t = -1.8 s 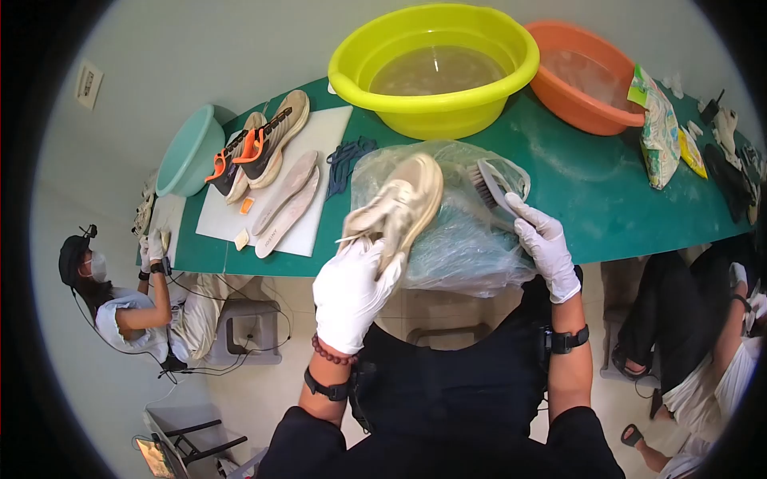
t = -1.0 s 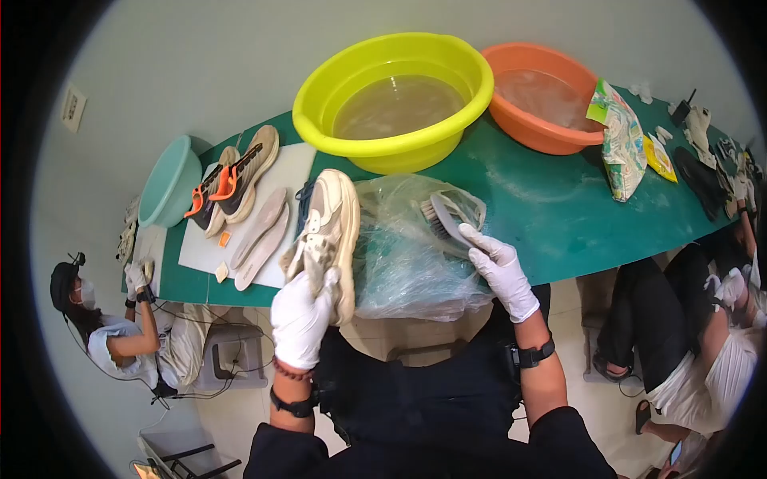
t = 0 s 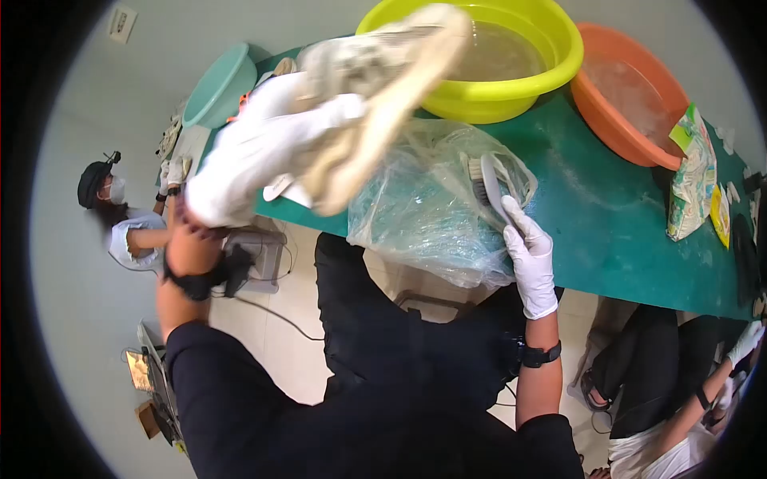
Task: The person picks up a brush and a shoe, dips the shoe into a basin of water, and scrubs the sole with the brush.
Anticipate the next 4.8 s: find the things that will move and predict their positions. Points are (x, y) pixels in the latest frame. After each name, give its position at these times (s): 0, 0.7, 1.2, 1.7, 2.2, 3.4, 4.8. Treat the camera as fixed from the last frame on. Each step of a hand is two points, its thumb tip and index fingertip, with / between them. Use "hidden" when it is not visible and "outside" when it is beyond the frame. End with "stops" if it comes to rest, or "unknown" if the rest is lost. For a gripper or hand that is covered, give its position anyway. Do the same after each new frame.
beige sneaker with striped sole: (372, 96) (163, 220) (86, 131) (199, 301) hidden (160, 243) (643, 90)
gray scrub brush: (491, 187) (494, 203) (495, 201) (468, 332) (480, 342) (542, 264) (586, 187)
left hand: (359, 109)/(357, 96) (158, 221)/(159, 216) (125, 141)/(125, 137) (189, 313)/(188, 309) (313, 418)/(312, 417) (152, 257)/(156, 242) (636, 102)/(635, 87)
right hand: (506, 229)/(506, 203) (507, 236)/(505, 213) (508, 234)/(510, 212) (477, 367)/(466, 349) (480, 384)/(475, 363) (540, 324)/(553, 293) (583, 228)/(592, 208)

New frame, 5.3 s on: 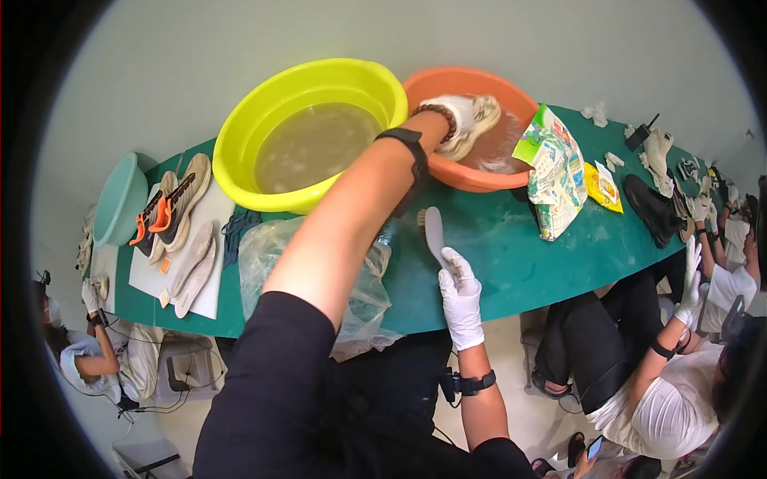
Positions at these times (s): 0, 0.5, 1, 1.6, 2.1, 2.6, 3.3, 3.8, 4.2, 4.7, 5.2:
beige sneaker with striped sole: (475, 123) (465, 100) (389, 92) (252, 296) (259, 291) (265, 290) (256, 293) (265, 292) stops
gray scrub brush: (434, 236) (434, 234) (439, 235) (428, 243) (251, 308) (243, 290) (248, 303) (248, 288) (255, 263) (241, 299) (257, 298)
left hand: (471, 126)/(466, 113) (466, 88)/(451, 87) (389, 59)/(392, 60) (228, 304)/(233, 286) (239, 293)/(244, 284) (240, 292)/(242, 282) (239, 294)/(245, 284) (241, 295)/(243, 282) stops
right hand: (442, 273)/(445, 252) (442, 274)/(447, 252) (446, 274)/(450, 254) (431, 283)/(441, 254) (277, 333)/(262, 315) (272, 310)/(254, 290) (265, 334)/(255, 305) (266, 316)/(263, 293) (264, 280)/(262, 259) (257, 325)/(248, 299) (269, 319)/(263, 293)

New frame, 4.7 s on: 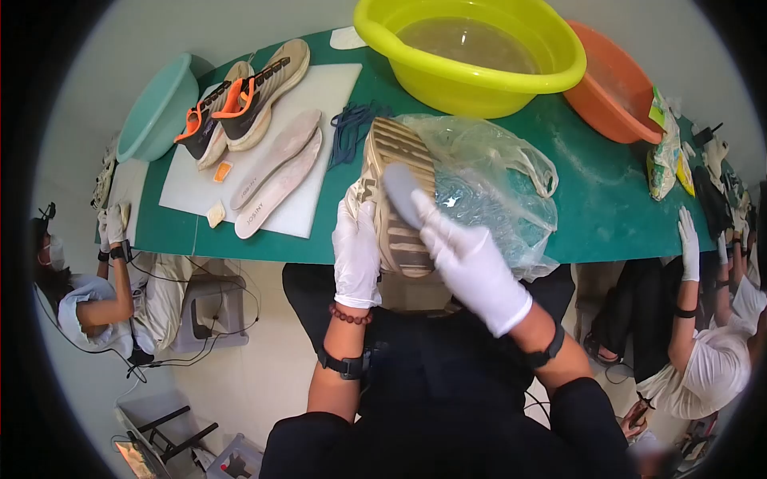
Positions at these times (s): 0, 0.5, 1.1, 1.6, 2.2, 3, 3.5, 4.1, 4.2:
gray scrub brush: (404, 195) (430, 196) (422, 202) (432, 205) (414, 206) (435, 233) (407, 256) (396, 192) (424, 157)
left hand: (366, 202)/(362, 185) (366, 198)/(360, 184) (366, 202)/(360, 190) (424, 263)/(379, 205) (420, 253)/(368, 204) (417, 250)/(371, 205) (410, 251)/(365, 207) (418, 250)/(367, 205) (420, 251)/(367, 206)
right hand: (425, 236)/(418, 195) (443, 228)/(441, 189) (436, 243)/(435, 199) (445, 246)/(442, 206) (441, 243)/(431, 205) (449, 270)/(449, 229) (433, 292)/(426, 252) (421, 228)/(414, 192) (430, 174)/(428, 143)

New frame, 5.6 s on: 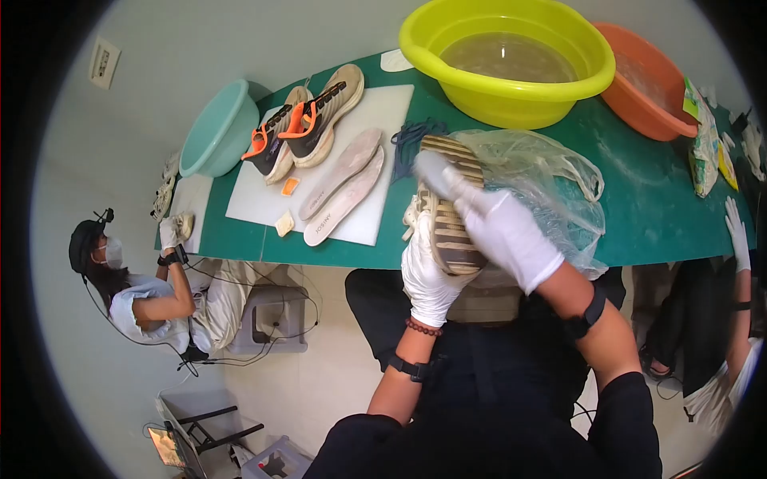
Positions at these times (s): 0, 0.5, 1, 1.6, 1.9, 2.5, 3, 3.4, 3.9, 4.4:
gray scrub brush: (437, 176) (476, 162) (442, 198) (452, 211) (465, 216) (479, 206) (459, 206) (475, 211) (461, 248) (491, 202)
right hand: (461, 206)/(448, 175) (480, 184)/(476, 164) (468, 225)/(458, 197) (479, 241)/(467, 215) (489, 245)/(477, 217) (494, 243)/(489, 211) (480, 236)/(472, 204) (503, 247)/(492, 214) (487, 282)/(484, 260) (507, 236)/(505, 223)

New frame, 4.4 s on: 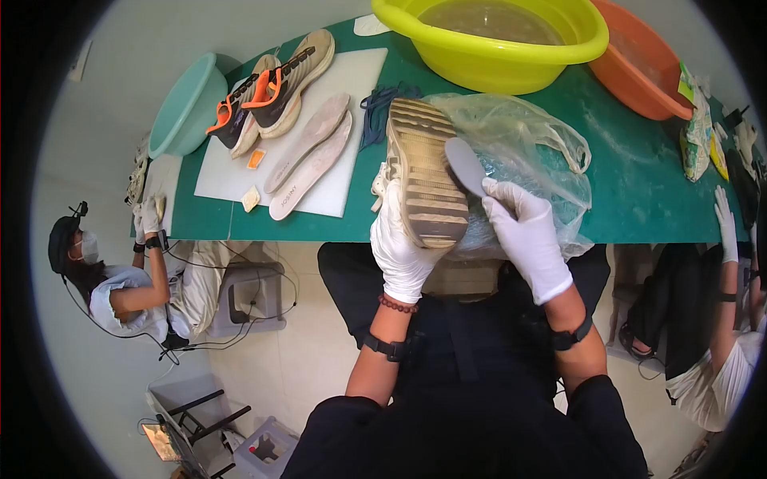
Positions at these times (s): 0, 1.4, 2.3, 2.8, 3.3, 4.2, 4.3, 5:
gray scrub brush: (467, 169) (442, 180) (449, 134) (426, 157) (442, 154) (431, 159) (436, 170) (438, 162)
right hand: (485, 206)/(483, 193) (468, 216)/(462, 199) (461, 169)/(461, 148) (452, 192)/(445, 168) (465, 187)/(462, 162) (452, 202)/(448, 165) (468, 215)/(457, 174) (473, 194)/(476, 187)

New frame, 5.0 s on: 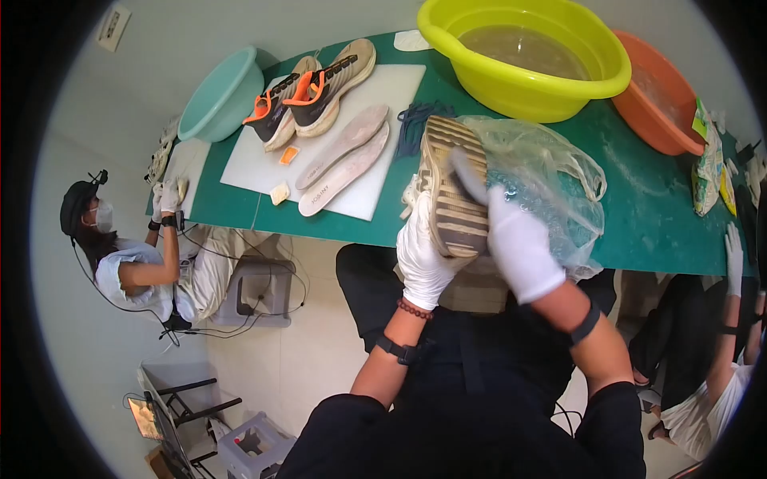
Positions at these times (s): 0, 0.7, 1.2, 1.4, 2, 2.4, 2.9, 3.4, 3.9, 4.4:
gray scrub brush: (469, 178) (465, 163) (481, 169) (477, 174) (486, 179) (490, 183) (494, 210) (497, 223) (497, 225) (476, 186)
right hand: (498, 212)/(501, 205) (497, 195)/(496, 185) (506, 206)/(507, 198) (506, 208)/(506, 200) (506, 222)/(508, 211) (509, 224)/(510, 211) (516, 255)/(517, 237) (519, 271)/(519, 251) (515, 277)/(517, 249) (491, 222)/(488, 187)

